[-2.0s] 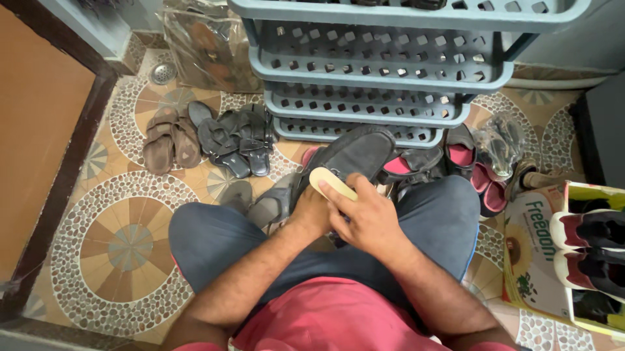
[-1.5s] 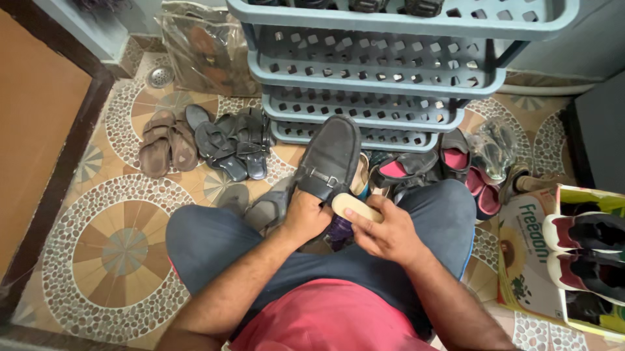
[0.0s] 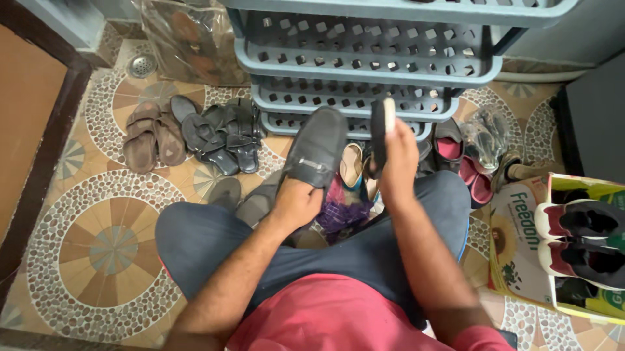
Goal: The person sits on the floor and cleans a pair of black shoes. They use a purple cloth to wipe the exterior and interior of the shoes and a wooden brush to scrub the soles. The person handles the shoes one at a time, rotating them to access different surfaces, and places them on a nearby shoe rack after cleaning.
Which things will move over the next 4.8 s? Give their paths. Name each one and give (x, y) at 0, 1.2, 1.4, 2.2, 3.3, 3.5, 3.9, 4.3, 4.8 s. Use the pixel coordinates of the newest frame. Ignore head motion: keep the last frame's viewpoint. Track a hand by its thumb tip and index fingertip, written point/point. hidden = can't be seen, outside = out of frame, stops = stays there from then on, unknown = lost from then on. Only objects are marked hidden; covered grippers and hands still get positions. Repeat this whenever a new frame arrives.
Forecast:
black loafer with metal buckle: (314, 156) (302, 158) (306, 158) (293, 150) (281, 141) (288, 150) (291, 167) (293, 174) (286, 177)
wooden shoe brush: (383, 132) (391, 69) stops
purple checked cloth: (340, 210) (340, 210) (340, 210) (340, 210) (319, 201) (306, 179) (319, 199) (316, 216) (316, 209)
left hand: (320, 186)/(325, 180) (307, 186)/(306, 179) (311, 194)/(308, 186) (282, 155)/(275, 151) (268, 156)/(264, 149) (285, 163)/(280, 163) (301, 178)/(303, 171) (302, 182)/(303, 170) (308, 189)/(308, 172)
right hand: (393, 135)/(387, 123) (306, 176)/(310, 163) (317, 171)/(319, 169) (326, 194)/(312, 179) (325, 196)/(327, 194) (332, 158)/(338, 154) (324, 169)/(321, 161) (320, 189)/(309, 184) (320, 184)/(330, 151)

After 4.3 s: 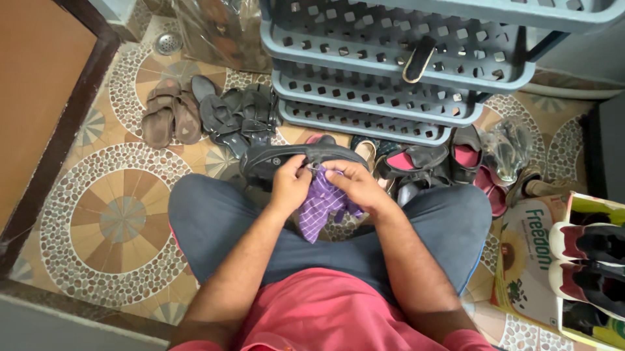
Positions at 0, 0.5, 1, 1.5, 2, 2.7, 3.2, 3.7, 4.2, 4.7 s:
black loafer with metal buckle: (303, 159) (295, 161) (300, 159) (297, 160) (303, 156) (313, 163) (278, 125) (308, 142) (307, 140) (314, 157)
purple checked cloth: (322, 202) (324, 196) (329, 187) (320, 210) (338, 184) (352, 175) (326, 209) (344, 181) (330, 183) (374, 150)
left hand: (311, 168)/(314, 157) (316, 176)/(319, 159) (314, 162)/(325, 156) (324, 162)/(330, 180) (309, 159)/(314, 155) (315, 155)/(324, 152) (258, 127)/(264, 121) (265, 137)/(303, 125) (257, 149)/(302, 129) (346, 175)/(349, 153)
right hand: (328, 177)/(318, 171) (329, 172)/(343, 139) (336, 159)/(345, 139) (328, 179)/(351, 124) (353, 175)/(373, 135) (329, 206)/(323, 196) (349, 212)/(340, 201) (354, 180)/(360, 166) (326, 197)/(326, 184) (382, 145)/(390, 130)

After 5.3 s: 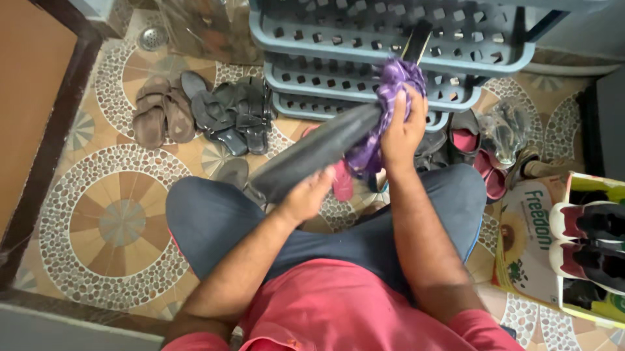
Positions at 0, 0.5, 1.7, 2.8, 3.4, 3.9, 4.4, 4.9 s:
black loafer with metal buckle: (317, 151) (280, 81) (343, 80) outside outside outside stops
black loafer with metal buckle: (316, 155) (316, 155) (316, 155) (316, 155) (316, 155) (298, 150) (290, 130) (253, 127)
purple checked cloth: (388, 112) (309, 203) (329, 217) (526, 23) (368, 182) (363, 229) (364, 173) (401, 156)
left hand: (323, 168)/(327, 147) (256, 120)/(276, 98) (297, 112)/(323, 89) (312, 200)/(318, 203) (311, 210)/(309, 209) (294, 153)/(307, 158) (276, 148)/(294, 134) (240, 116)/(283, 105)
right hand: (401, 98)/(400, 87) (319, 179)/(313, 163) (319, 205)/(330, 179) outside (373, 162)/(375, 147) (355, 213)/(357, 212) (374, 154)/(373, 153) (377, 155)/(374, 147)

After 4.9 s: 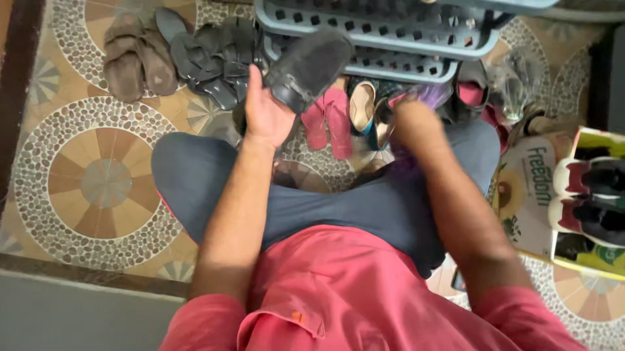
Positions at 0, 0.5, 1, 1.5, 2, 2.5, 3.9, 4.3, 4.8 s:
black loafer with metal buckle: (301, 76) (305, 116) (316, 131) (352, 119) (333, 118) (312, 107) (299, 4) (312, 28) (330, 10)
purple checked cloth: (420, 122) (374, 89) (393, 96) (430, 77) (394, 80) (358, 96) (365, 134) (333, 154) (371, 170)
left hand: (251, 69)/(298, 58) (352, 133)/(349, 102) (363, 147)/(364, 118) (308, 125)/(348, 101) (277, 107)/(348, 83) (247, 98)/(324, 65) (232, 42)/outside (238, 49)/(291, 5) (312, 76)/(322, 19)
right hand: (394, 120)/(390, 112) (372, 93)/(378, 78) (415, 56)/(423, 50) (454, 75)/(460, 58) (384, 92)/(396, 74) (355, 142)/(357, 125) (358, 134)/(364, 116) (355, 98)/(336, 89) (404, 138)/(377, 125)

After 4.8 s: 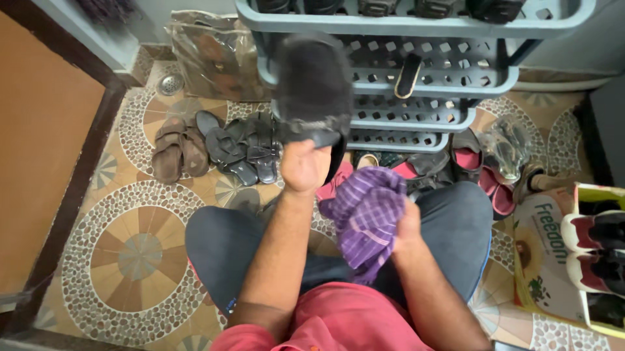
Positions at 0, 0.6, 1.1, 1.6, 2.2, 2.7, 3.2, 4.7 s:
black loafer with metal buckle: (312, 96) (357, 144) (368, 145) (338, 176) (328, 176) (345, 155) (337, 152) (344, 185)
purple checked cloth: (367, 216) (393, 184) (375, 202) (421, 194) (393, 179) (371, 187) (365, 179) (350, 236)
left hand: (304, 142)/(309, 101) (321, 147)/(360, 134) (329, 146)/(366, 139) (329, 178)/(332, 172) (337, 183)/(344, 171) (342, 170)/(345, 169) (341, 174)/(348, 176) (344, 195)/(350, 191)
right hand: (392, 186)/(368, 176) (374, 195)/(361, 170) (368, 216)/(372, 193) (437, 186)/(453, 167) (360, 189)/(373, 174) (346, 229)/(350, 193) (350, 226)/(350, 179) (355, 205)/(350, 191)

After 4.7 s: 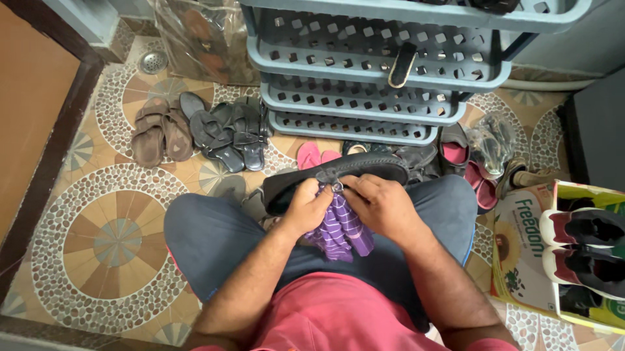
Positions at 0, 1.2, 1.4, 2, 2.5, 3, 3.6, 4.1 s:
black loafer with metal buckle: (334, 175) (335, 156) (332, 159) (332, 162) (329, 168) (326, 167) (327, 163) (335, 145)
purple checked cloth: (339, 226) (338, 206) (340, 208) (330, 221) (335, 225) (335, 215) (334, 209) (352, 220)
left hand: (334, 185)/(340, 181) (296, 172)/(329, 170) (300, 172)/(328, 170) (295, 163)/(324, 157) (315, 178)/(331, 170) (313, 180)/(333, 158) (307, 189)/(335, 159) (265, 149)/(329, 135)
right hand: (345, 195)/(340, 181) (363, 177)/(363, 177) (373, 170)/(376, 167) (357, 201)/(347, 188) (355, 194)/(350, 186) (347, 171)/(345, 161) (334, 178)/(336, 172) (391, 199)/(388, 196)

